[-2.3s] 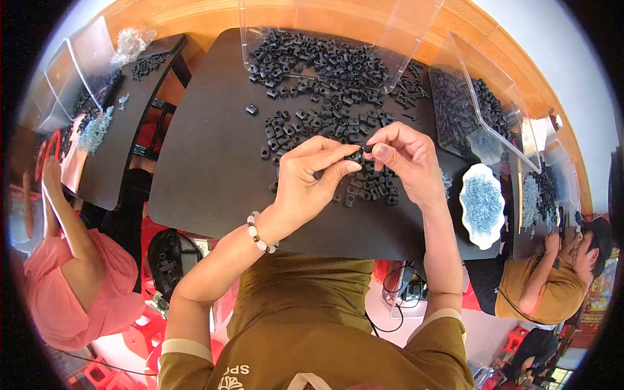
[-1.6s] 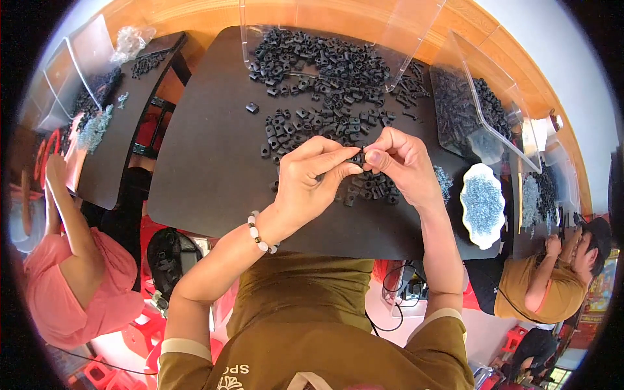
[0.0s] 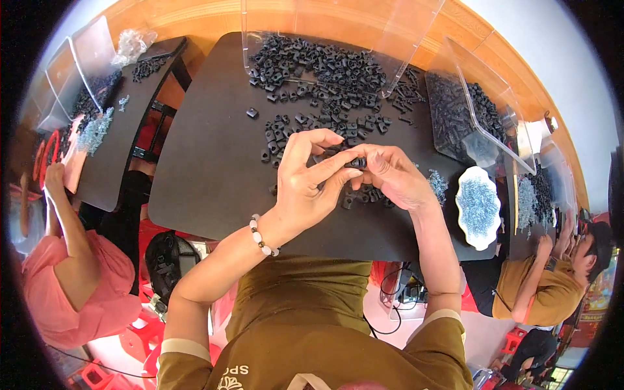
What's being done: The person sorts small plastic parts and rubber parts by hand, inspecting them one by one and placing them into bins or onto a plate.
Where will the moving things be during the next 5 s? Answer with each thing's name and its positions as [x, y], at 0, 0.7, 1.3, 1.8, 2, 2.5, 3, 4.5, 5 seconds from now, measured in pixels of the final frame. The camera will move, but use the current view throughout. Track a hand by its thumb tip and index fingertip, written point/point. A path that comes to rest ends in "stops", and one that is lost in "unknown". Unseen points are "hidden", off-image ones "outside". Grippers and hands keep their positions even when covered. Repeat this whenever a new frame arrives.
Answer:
small black plastic housing: [357, 163] [356, 166] [357, 168] [358, 167] [356, 169] [382, 133] hidden hidden hidden
small black plastic cap: [362, 162] [361, 165] [361, 167] [363, 166] [360, 168] [385, 132] hidden hidden hidden
left hand: [348, 172]/[355, 151] [351, 177]/[356, 156] [352, 177]/[357, 157] [351, 175]/[361, 155] [351, 174]/[361, 156] [346, 163]/[353, 143] [337, 160]/[346, 147] [348, 169]/[350, 158] [344, 158]/[343, 147]
right hand: [374, 151]/[341, 162] [369, 154]/[342, 166] [371, 149]/[342, 165] [377, 153]/[343, 162] [370, 153]/[339, 163] [398, 130]/[394, 132] [466, 112]/[465, 106] [353, 167]/[359, 164] [357, 159]/[362, 159]

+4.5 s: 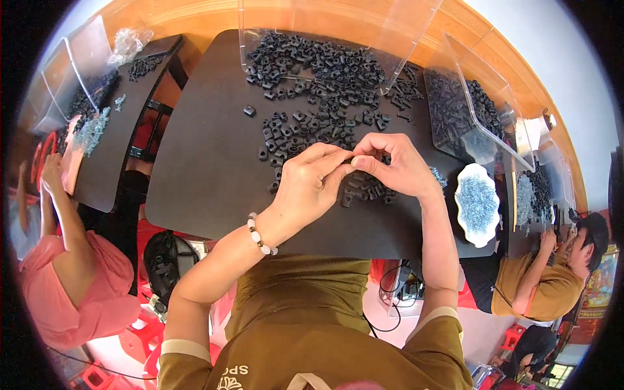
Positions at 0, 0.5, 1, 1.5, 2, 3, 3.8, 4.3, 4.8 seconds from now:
small black plastic housing: [350, 159] [349, 148] [335, 135] [324, 108] [326, 92] [326, 101] [340, 114] [342, 123] [343, 127]
left hand: [346, 166]/[348, 156] [342, 156]/[341, 144] [336, 148]/[332, 130] [323, 120]/[323, 105] [327, 100]/[325, 90] [325, 108]/[327, 100] [337, 124]/[337, 113] [339, 132]/[339, 123] [340, 134]/[341, 125]
right hand: [351, 164]/[357, 162] [356, 156]/[360, 156] [346, 181]/[345, 168] [368, 163]/[364, 149] [353, 171]/[350, 163] [374, 139]/[378, 141] [416, 134]/[416, 129] [427, 192]/[438, 184] [417, 222]/[429, 219]

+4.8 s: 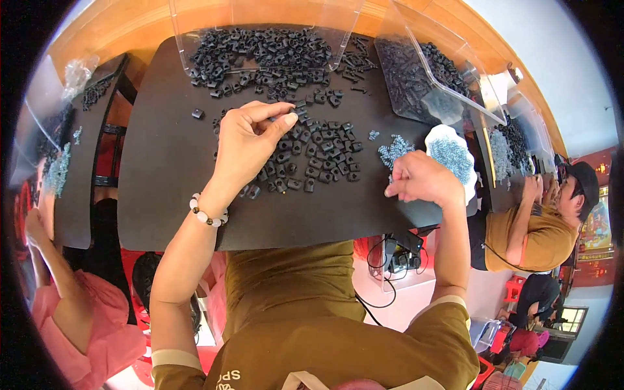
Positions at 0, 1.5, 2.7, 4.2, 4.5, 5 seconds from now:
small black plastic housing: [293, 111] [296, 112] [322, 128] [283, 93] [262, 81] [268, 83]
pile of small translucent blue parts: [395, 151] [369, 134] [353, 133] stops
small translucent blue insert: hidden hidden [330, 115] [283, 92] [262, 80] [268, 82]
left hand: [292, 119]/[291, 109] [293, 121]/[293, 110] [316, 137]/[317, 125] [283, 104]/[282, 92] [264, 90]/[261, 79] [268, 92]/[265, 81]
right hand: [390, 194]/[402, 189] [387, 127]/[389, 124] [339, 107]/[330, 110] [350, 90]/[349, 87] [345, 93]/[345, 89] [297, 106]/[298, 103]

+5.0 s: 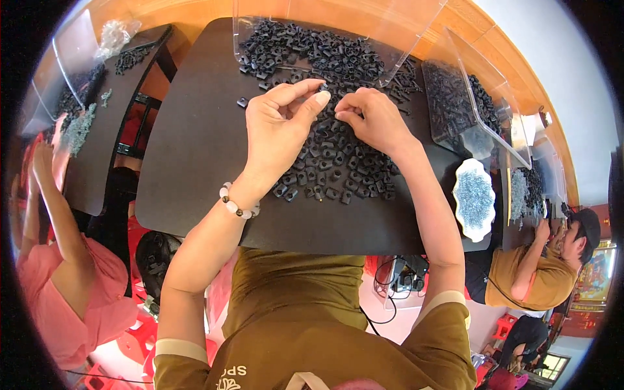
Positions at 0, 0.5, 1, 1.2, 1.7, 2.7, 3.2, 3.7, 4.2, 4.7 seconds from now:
small black plastic housing: [324, 88] [332, 99] [352, 124] [355, 130] [355, 134] [355, 141] [361, 141] [363, 134] [365, 139] hidden
small translucent blue insert: [324, 87] [332, 98] [353, 123] hidden hidden hidden hidden hidden hidden hidden
small black plastic cap: hidden [345, 111] [370, 126] [364, 130] [362, 133] [360, 140] [364, 140] [366, 133] [368, 139] hidden
left hand: [323, 98]/[321, 85] [332, 108]/[330, 96] [348, 133]/[351, 118] [350, 137]/[356, 122] [346, 140]/[355, 125] [342, 149]/[354, 130] [341, 146]/[359, 132] [339, 139]/[361, 129] [342, 145]/[361, 131] [341, 155]/[360, 136]
right hand: [342, 115]/[343, 112] [351, 114]/[351, 111] [377, 122]/[371, 121] [372, 126]/[367, 126] [369, 128]/[368, 133] [364, 136]/[362, 138] [367, 140]/[371, 145] [370, 130]/[375, 136] [370, 134]/[374, 141] [365, 142]/[371, 149]

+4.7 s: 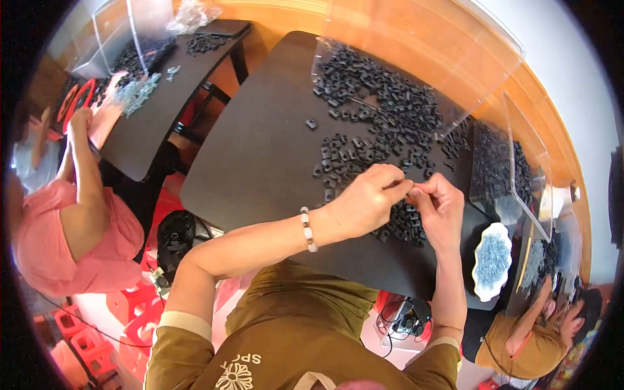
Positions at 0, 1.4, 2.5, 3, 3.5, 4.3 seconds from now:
small black plastic housing: hidden [410, 183] [422, 175] hidden hidden hidden
small black plastic cap: hidden [415, 184] [426, 176] hidden hidden hidden
left hand: [388, 196]/[409, 183] [403, 190]/[415, 176] [402, 189]/[412, 171] [393, 168]/[401, 161] [391, 166]/[397, 160] [401, 186]/[399, 171]
right hand: [411, 189]/[415, 196] [433, 178]/[401, 176] [438, 176]/[438, 177] [491, 166]/[494, 163] [408, 171]/[407, 165] [409, 186]/[411, 175]

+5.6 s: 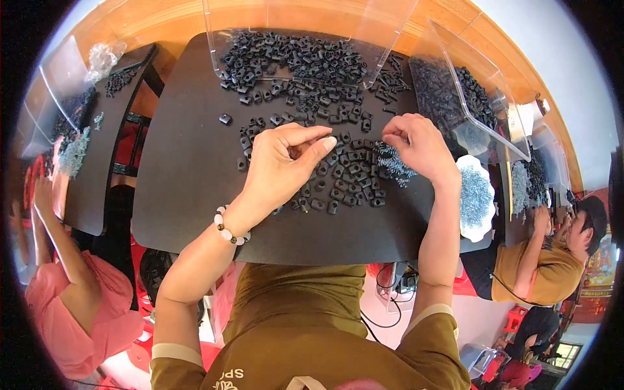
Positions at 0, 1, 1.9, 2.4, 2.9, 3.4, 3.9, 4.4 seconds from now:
small black plastic housing: [332, 135] [342, 142] [341, 142] [339, 142] [327, 127] [311, 109] [287, 90] [293, 94]
small translucent blue insert: hidden [370, 133] [342, 141] [340, 141] [327, 126] [311, 108] [287, 90] [293, 93]
left hand: [329, 144]/[329, 135] [333, 148]/[338, 139] [332, 146]/[341, 141] [338, 153]/[337, 136] [327, 139]/[327, 122] [313, 120]/[312, 107] [290, 100]/[287, 87] [295, 104]/[291, 91]
right hand: [391, 139]/[393, 136] [369, 135]/[366, 130] [349, 146]/[343, 134] [373, 117]/[368, 116] [367, 139]/[364, 132] [366, 114]/[363, 107] [342, 101]/[340, 96] [323, 106]/[320, 101]

